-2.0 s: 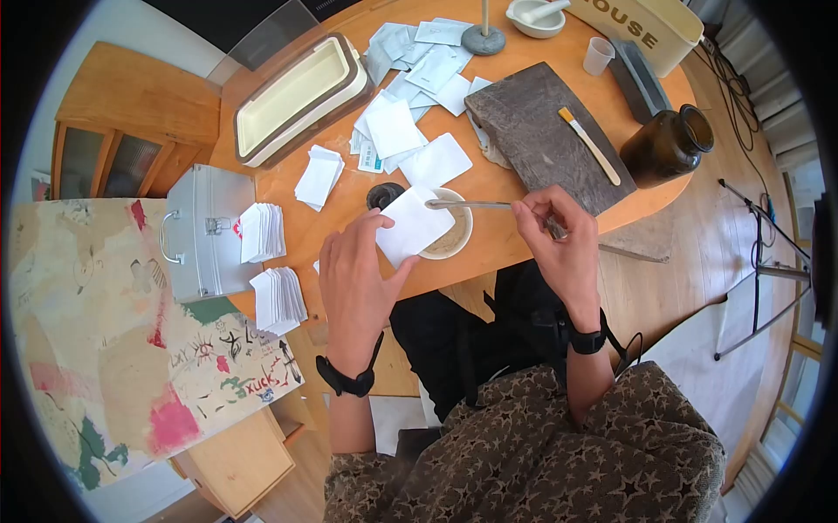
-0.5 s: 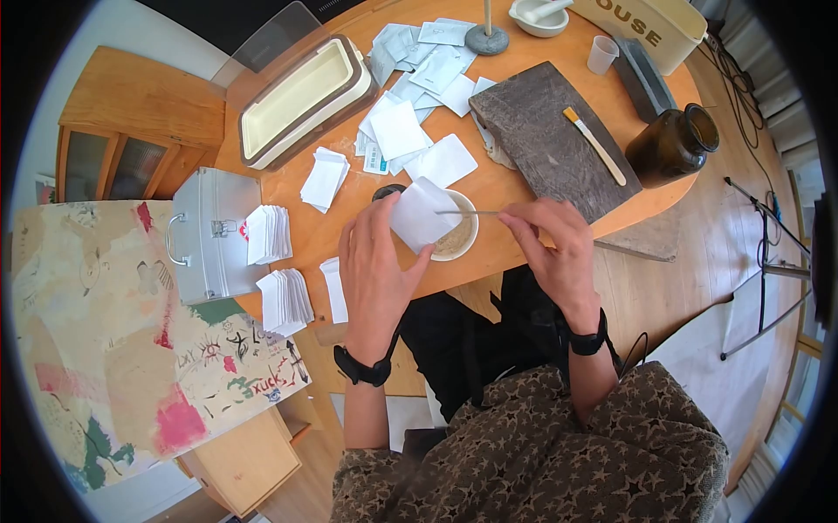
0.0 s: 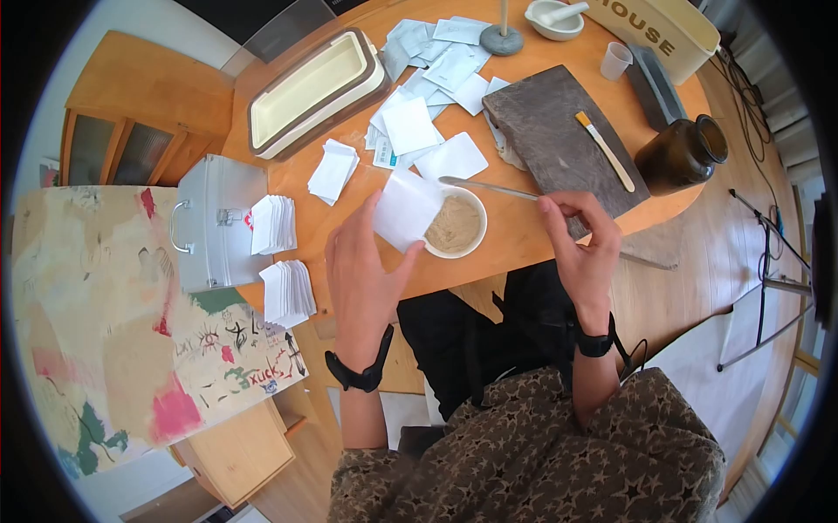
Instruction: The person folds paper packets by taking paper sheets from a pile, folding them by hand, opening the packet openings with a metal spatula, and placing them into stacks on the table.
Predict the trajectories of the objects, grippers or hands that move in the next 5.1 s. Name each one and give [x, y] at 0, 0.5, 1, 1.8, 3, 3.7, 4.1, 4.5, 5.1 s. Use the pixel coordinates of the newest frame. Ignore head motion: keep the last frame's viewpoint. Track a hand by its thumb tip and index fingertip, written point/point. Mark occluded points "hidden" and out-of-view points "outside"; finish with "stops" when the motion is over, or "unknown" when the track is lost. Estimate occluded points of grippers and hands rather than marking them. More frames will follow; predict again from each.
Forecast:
metal spatula: [500, 190] [490, 196] [489, 207] [496, 212] [499, 209] [498, 209] [502, 199] [493, 212] [494, 211]
white paper packet: [407, 209] [327, 285] [341, 282] [347, 286] stops
white paper packet: [333, 171] [333, 171] [333, 171] [333, 171] [333, 167] [360, 208] [392, 229] [419, 233] [422, 233]
left hand: [414, 247]/[378, 198] [353, 304]/[316, 288] [368, 306]/[339, 298] [359, 301]/[332, 293] [339, 192]/[317, 180] [372, 240]/[339, 218] [401, 265]/[368, 234] [423, 271]/[395, 238] [423, 272]/[397, 238]
right hand: [540, 206]/[547, 200] [531, 206]/[538, 205] [524, 209]/[532, 212] [518, 213]/[528, 217] [527, 211]/[538, 215] [527, 211]/[535, 214] [547, 206]/[553, 211] [535, 217]/[543, 219] [531, 214]/[542, 218]

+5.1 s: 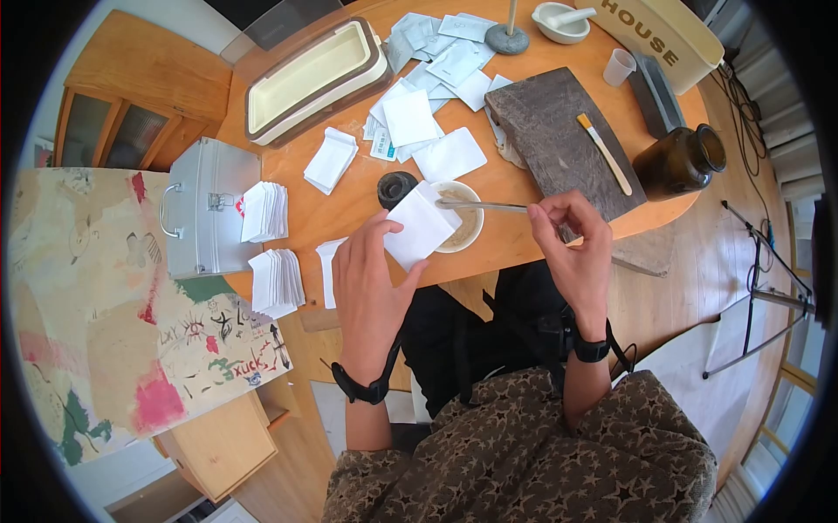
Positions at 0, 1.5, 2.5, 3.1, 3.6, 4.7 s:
metal spatula: [495, 205] [503, 188] [486, 197] [479, 226] [506, 237] [505, 216]
white paper packet: [419, 225] [348, 250] [346, 272] [337, 274] stops
left hand: [418, 265]/[394, 229] [371, 271]/[327, 241] [371, 299]/[344, 294] [309, 269]/[288, 269] [334, 290]/[318, 294] [314, 297]/[300, 300]
right hand: [532, 210]/[542, 215] [550, 202]/[556, 202] [524, 205]/[531, 205] [520, 222]/[527, 220] [548, 246]/[555, 245] [539, 216]/[550, 217]

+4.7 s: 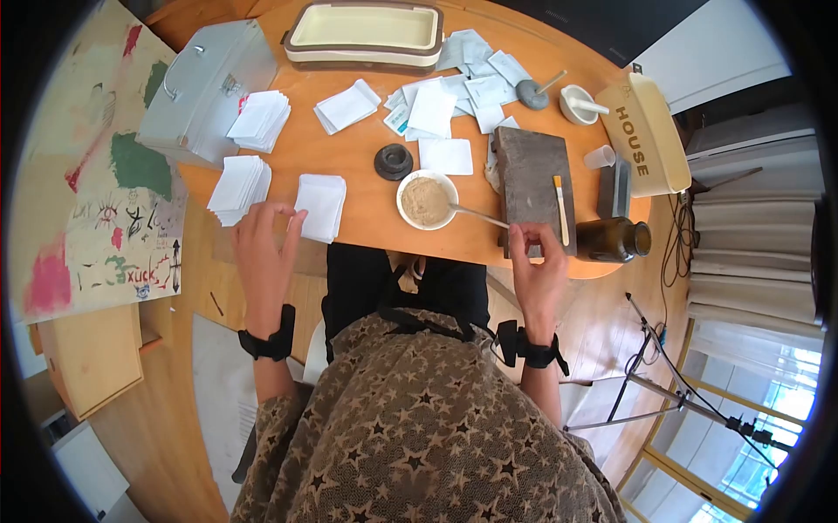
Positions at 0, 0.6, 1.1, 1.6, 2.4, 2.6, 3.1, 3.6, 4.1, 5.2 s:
metal spatula: [487, 218] [481, 198] [483, 202] [475, 208] [480, 211] [491, 207] [493, 197] [489, 202] [492, 197] [473, 206]
white paper packet: [347, 106] [347, 106] [347, 106] [354, 104] [359, 99] [380, 125] [427, 178] [441, 186] [428, 180] [342, 198]
left hand: [300, 216]/[285, 213] [346, 179]/[335, 170] [342, 173]/[334, 157] [347, 123]/[334, 102] [348, 121]/[336, 102] [368, 150]/[357, 123] [399, 210]/[400, 175] [411, 220]/[408, 176] [399, 218]/[393, 167] [333, 239]/[314, 222]
right hand: [513, 229]/[518, 233] [499, 207]/[505, 212] [499, 211]/[505, 216] [495, 218]/[501, 225] [498, 223]/[503, 228] [510, 221]/[515, 226] [511, 214]/[519, 221] [506, 215]/[512, 221] [511, 217]/[519, 218] [493, 218]/[499, 222]

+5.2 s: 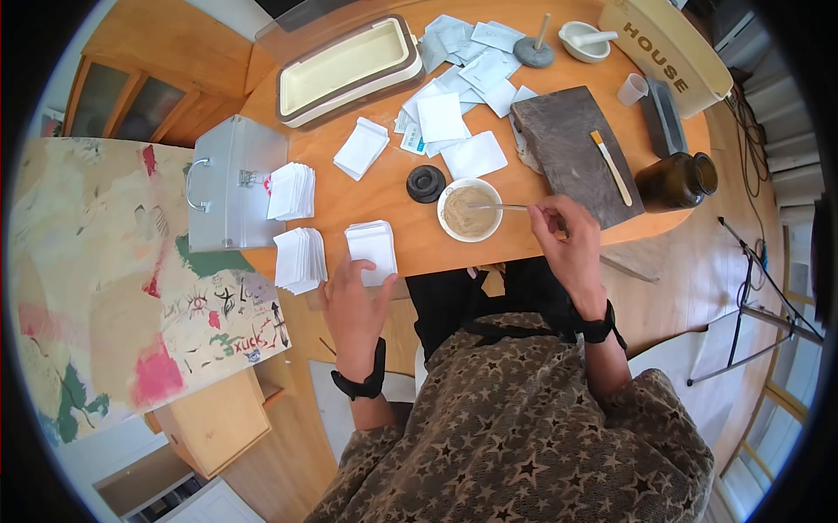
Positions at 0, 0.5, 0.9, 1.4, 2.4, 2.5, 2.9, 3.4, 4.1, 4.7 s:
metal spatula: [507, 207] [512, 207] [511, 206] [511, 205] [524, 211] [525, 210] [525, 210] [531, 206] [519, 202] [518, 204]
white paper packet: [360, 148] [360, 148] [360, 148] [360, 148] [368, 142] [368, 142] [367, 142] [397, 175] [454, 216] [460, 218]
left hand: [391, 279]/[367, 270] [385, 277]/[359, 266] [384, 273]/[358, 263] [385, 268]/[360, 257] [375, 162]/[355, 150] [374, 164]/[354, 152] [368, 165]/[350, 150] [397, 205]/[377, 179] [445, 248]/[433, 214] [447, 252]/[436, 215]
right hand: [532, 213]/[539, 214] [530, 211]/[538, 214] [529, 210]/[537, 213] [531, 209]/[539, 211] [544, 216]/[552, 220] [545, 216]/[554, 221] [545, 217]/[553, 221] [554, 213]/[560, 215] [544, 211]/[554, 215] [544, 211]/[554, 216]

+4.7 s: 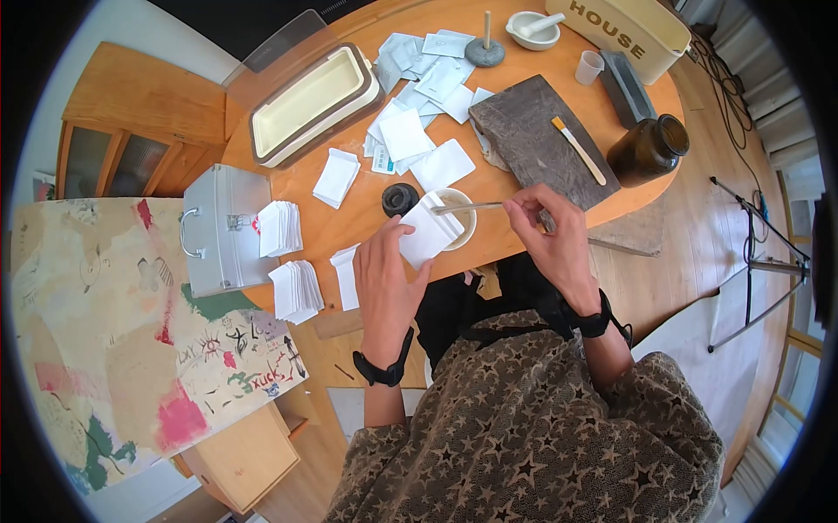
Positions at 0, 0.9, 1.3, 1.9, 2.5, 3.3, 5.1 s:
metal spatula: [481, 205] [471, 220] [480, 200] [475, 206] [478, 207] [483, 203] [492, 209]
white paper packet: [428, 229] [433, 226] [426, 225] [338, 272] [356, 274] stops
left hand: [425, 263]/[406, 230] [432, 258]/[405, 210] [427, 260]/[396, 214] [359, 290]/[326, 276] [374, 300]/[353, 294] [382, 309]/[369, 300] [342, 190]/[320, 174]
right hand: [507, 207]/[518, 211] [495, 221]/[497, 222] [512, 205]/[518, 204] [505, 209]/[512, 209] [506, 211]/[515, 211] [502, 204]/[512, 208] [512, 211]/[520, 212]

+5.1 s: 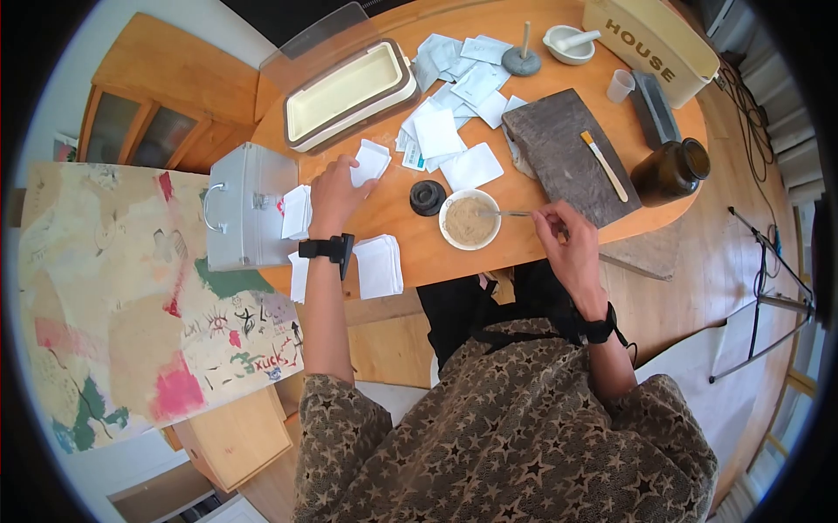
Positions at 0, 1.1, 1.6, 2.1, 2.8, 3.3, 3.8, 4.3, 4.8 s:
white paper packet: [371, 162] [369, 164] [364, 169] [413, 207] [452, 225] [454, 227] [455, 224] [458, 227] [466, 219]
left hand: [372, 181]/[352, 163] [372, 188]/[350, 170] [370, 195]/[342, 171] [415, 239]/[392, 204] [447, 263]/[430, 225] [448, 263]/[432, 223] [447, 257]/[433, 216] [443, 261]/[440, 212] [441, 253]/[456, 201]

